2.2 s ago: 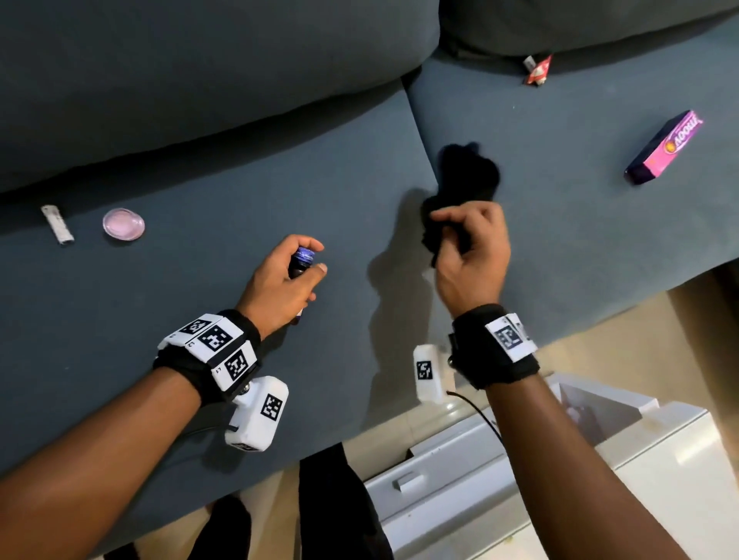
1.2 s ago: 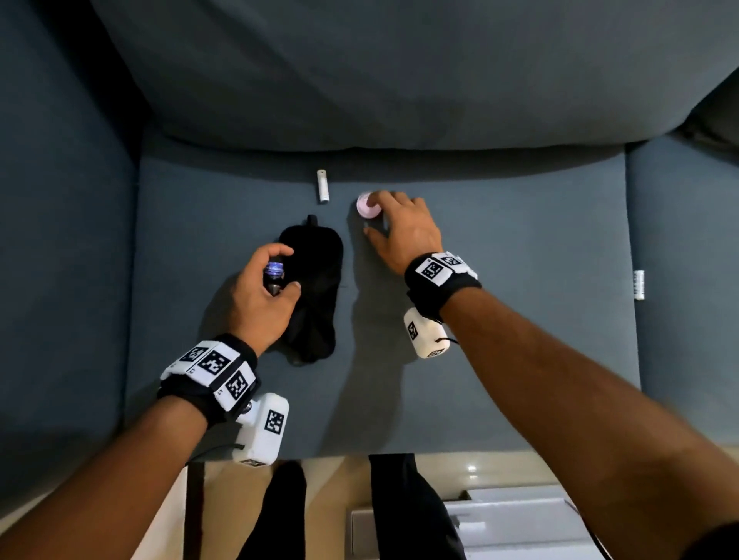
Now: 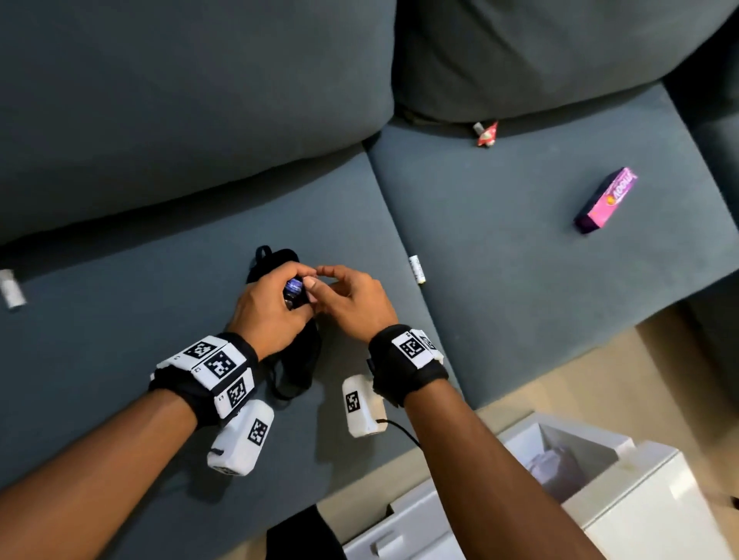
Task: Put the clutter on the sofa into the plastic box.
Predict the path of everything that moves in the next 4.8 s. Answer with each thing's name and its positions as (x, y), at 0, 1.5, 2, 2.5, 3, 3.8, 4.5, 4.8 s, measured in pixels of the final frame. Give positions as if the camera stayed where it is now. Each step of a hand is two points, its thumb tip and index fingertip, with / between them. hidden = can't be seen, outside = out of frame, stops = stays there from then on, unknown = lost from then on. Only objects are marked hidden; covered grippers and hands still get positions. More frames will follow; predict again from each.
black eye mask: (293, 341) (348, 288) (344, 288) (313, 344) outside outside outside outside
small dark bottle with blue cap: (293, 290) (350, 241) (348, 240) (292, 303) outside outside outside outside
small round pink jar: hidden (360, 247) (358, 247) (306, 308) outside outside outside outside
small red tube: (488, 135) (595, 188) (558, 222) (425, 358) outside outside outside outside
purple and pink Moov box: (606, 200) (633, 177) (600, 198) (466, 326) (167, 540) outside outside outside
left hand: (322, 306)/(314, 278) (375, 261)/(359, 246) (371, 261)/(359, 244) (310, 326)/(311, 301) outside outside outside outside
right hand: (304, 283)/(312, 276) (598, 195)/(597, 193) (556, 227)/(557, 226) (424, 360)/(422, 350) outside outside outside outside

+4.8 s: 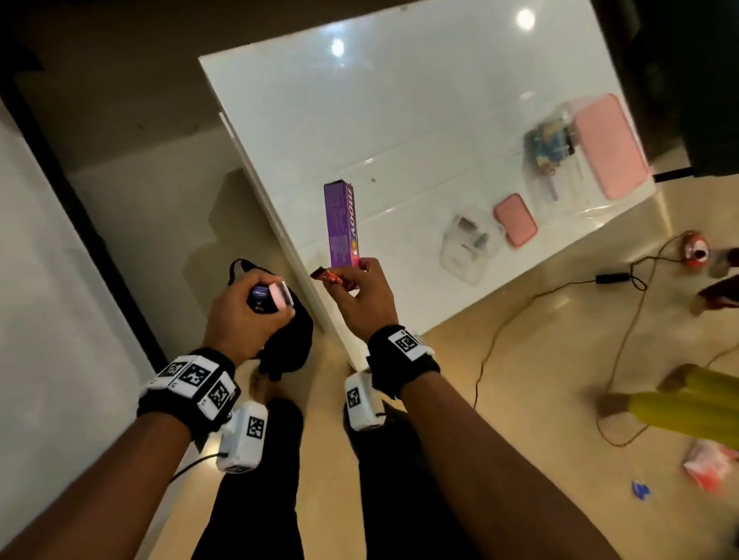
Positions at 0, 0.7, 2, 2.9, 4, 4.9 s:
black eye mask: (286, 333) (395, 319) (466, 283) (546, 178) (539, 152) (539, 152)
small dark bottle with blue cap: (260, 298) (391, 287) (477, 241) (569, 124) (576, 150) (576, 150)
small round pink jar: (279, 296) (409, 289) (499, 244) (593, 130) (573, 194) (573, 194)
small red tube: (327, 276) (526, 325) (584, 183) (571, 180) stops
purple and pink Moov box: (342, 225) (557, 283) (579, 180) (567, 202) stops
left hand: (289, 313)/(281, 289) (436, 305)/(442, 283) (543, 259)/(554, 233) (627, 143)/(633, 130) (565, 169)/(584, 175) (582, 347)/(583, 348)
right hand: (325, 280)/(322, 272) (544, 325)/(539, 320) (613, 189)/(603, 190) (614, 186)/(608, 186) (629, 193)/(622, 192) (596, 368)/(590, 366)

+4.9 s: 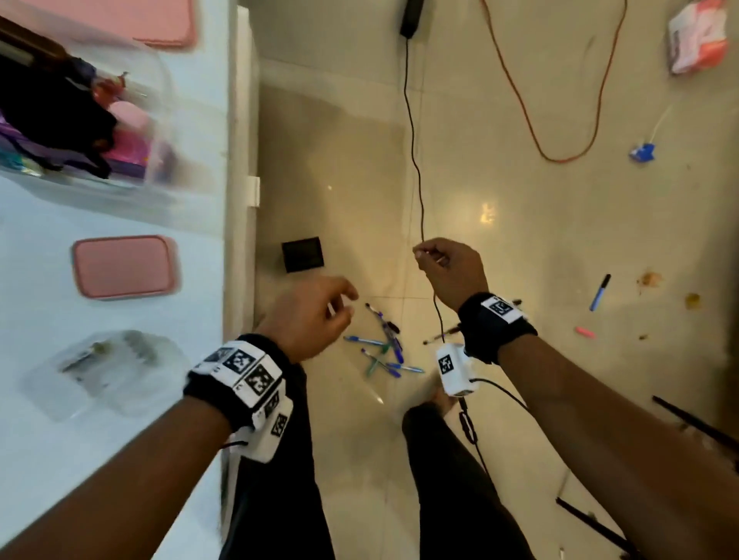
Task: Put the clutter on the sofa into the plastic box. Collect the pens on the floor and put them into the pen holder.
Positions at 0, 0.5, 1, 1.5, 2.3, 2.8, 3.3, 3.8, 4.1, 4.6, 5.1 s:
bunch of blue and black pens: (387, 344) (387, 344) (387, 344) (387, 326) (462, 322) (477, 334) (493, 311) (473, 295) (395, 346) (390, 356) (378, 362)
black-capped pen: hidden (411, 327) (392, 325) (381, 322) (398, 294) (407, 315) (393, 311) (397, 314) (378, 322) (396, 335) (394, 337)
green pen: (376, 359) (376, 359) (376, 359) (376, 359) (376, 359) (376, 359) (376, 359) (376, 359) (376, 359) (378, 354) (380, 336)
left hand: (350, 307)/(356, 298) (402, 368)/(405, 355) (371, 346)/(392, 313) (362, 326)/(367, 319) (388, 310)/(387, 308) (406, 319)/(391, 338) (391, 326)/(392, 317) (395, 320)/(391, 334) (376, 331)/(374, 331) (394, 352)/(381, 344) (383, 343)/(378, 344)
right hand: (417, 253)/(412, 254) (430, 357)/(427, 354) (412, 371)/(407, 359) (397, 343)/(401, 330) (457, 324)/(459, 327) (472, 338)/(486, 334) (484, 317)/(484, 319) (466, 302)/(468, 306) (402, 357)/(404, 351) (402, 366)/(402, 361) (391, 371)/(390, 360)

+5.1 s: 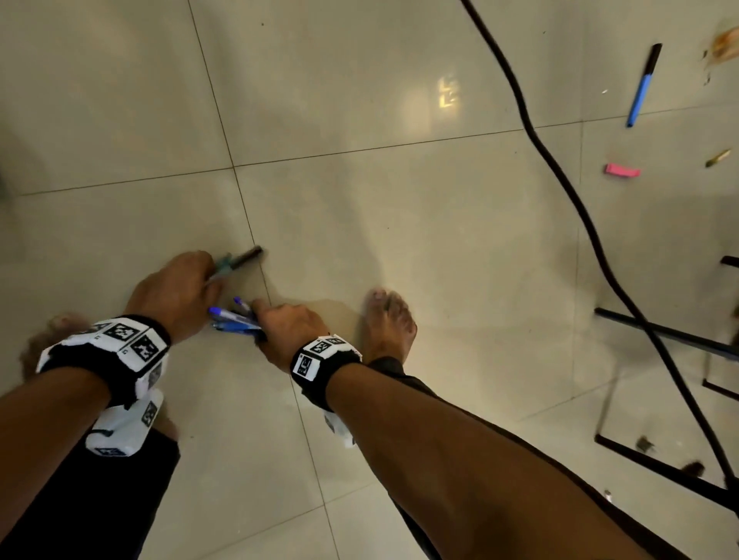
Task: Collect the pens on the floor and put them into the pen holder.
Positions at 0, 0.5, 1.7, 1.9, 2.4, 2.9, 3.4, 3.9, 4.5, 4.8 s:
bunch of blue and black pens: (238, 319) (271, 258) outside outside outside outside hidden hidden hidden hidden
black-capped pen: (239, 261) (130, 167) outside outside outside outside hidden hidden hidden hidden
green pen: (221, 268) (135, 197) outside outside outside outside hidden hidden hidden hidden
left hand: (221, 280)/(209, 284) (146, 197)/(151, 216) outside outside outside outside unknown
right hand: (258, 332)/(254, 309) (256, 292)/(274, 298) outside outside outside outside unknown

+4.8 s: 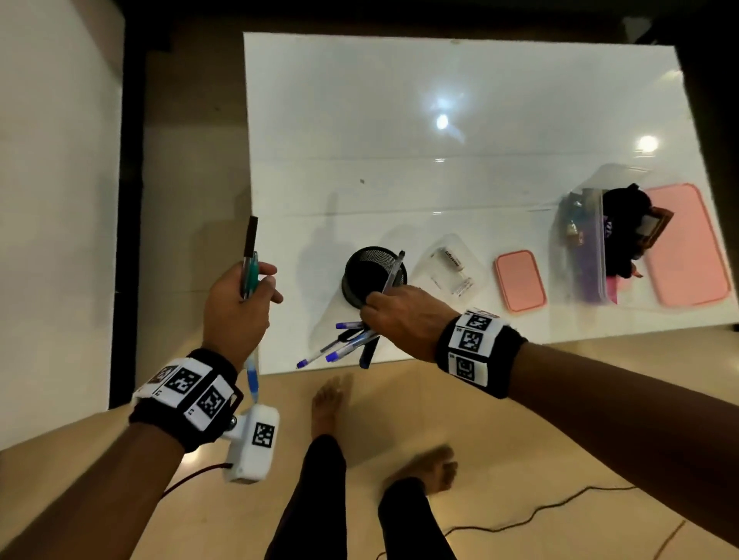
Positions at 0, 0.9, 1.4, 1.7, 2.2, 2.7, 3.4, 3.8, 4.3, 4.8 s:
bunch of blue and black pens: (353, 339) (415, 233) (418, 250) (436, 240) (404, 239) (375, 269) stops
black-capped pen: (249, 248) (311, 212) (344, 203) (319, 193) (297, 154) (341, 140) (351, 188) (301, 148) (408, 273) (431, 278)
green pen: (252, 276) (312, 240) (341, 232) (322, 222) (307, 188) (349, 176) (356, 217) (317, 184) (366, 237) (409, 282)
left hand: (266, 276)/(274, 273) (323, 244)/(332, 242) (356, 229)/(362, 228) (338, 223)/(343, 222) (328, 187)/(333, 189) (369, 173)/(372, 179) (371, 212)/(376, 213) (331, 182)/(336, 189) (395, 299)/(406, 295) (360, 296)/(335, 242)
right hand: (383, 323)/(379, 324) (380, 245)/(379, 254) (383, 276)/(385, 255) (405, 248)/(403, 237) (384, 225)/(376, 232) (421, 253)/(421, 249) (383, 304)/(403, 272) (410, 273)/(422, 253) (393, 274)/(410, 238) (423, 271)/(435, 267)

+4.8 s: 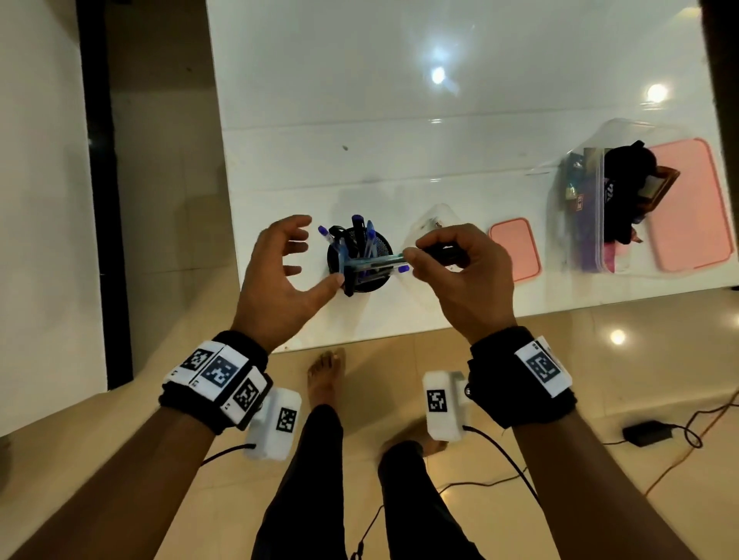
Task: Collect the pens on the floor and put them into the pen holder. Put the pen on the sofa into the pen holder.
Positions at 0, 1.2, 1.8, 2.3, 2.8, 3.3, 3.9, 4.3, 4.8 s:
left hand: (342, 277)/(313, 221) (352, 296)/(331, 242) (528, 369)/(532, 363) outside outside outside outside outside outside
right hand: (407, 249)/(420, 245) (388, 266)/(384, 264) (617, 357)/(605, 354) outside outside outside outside outside outside

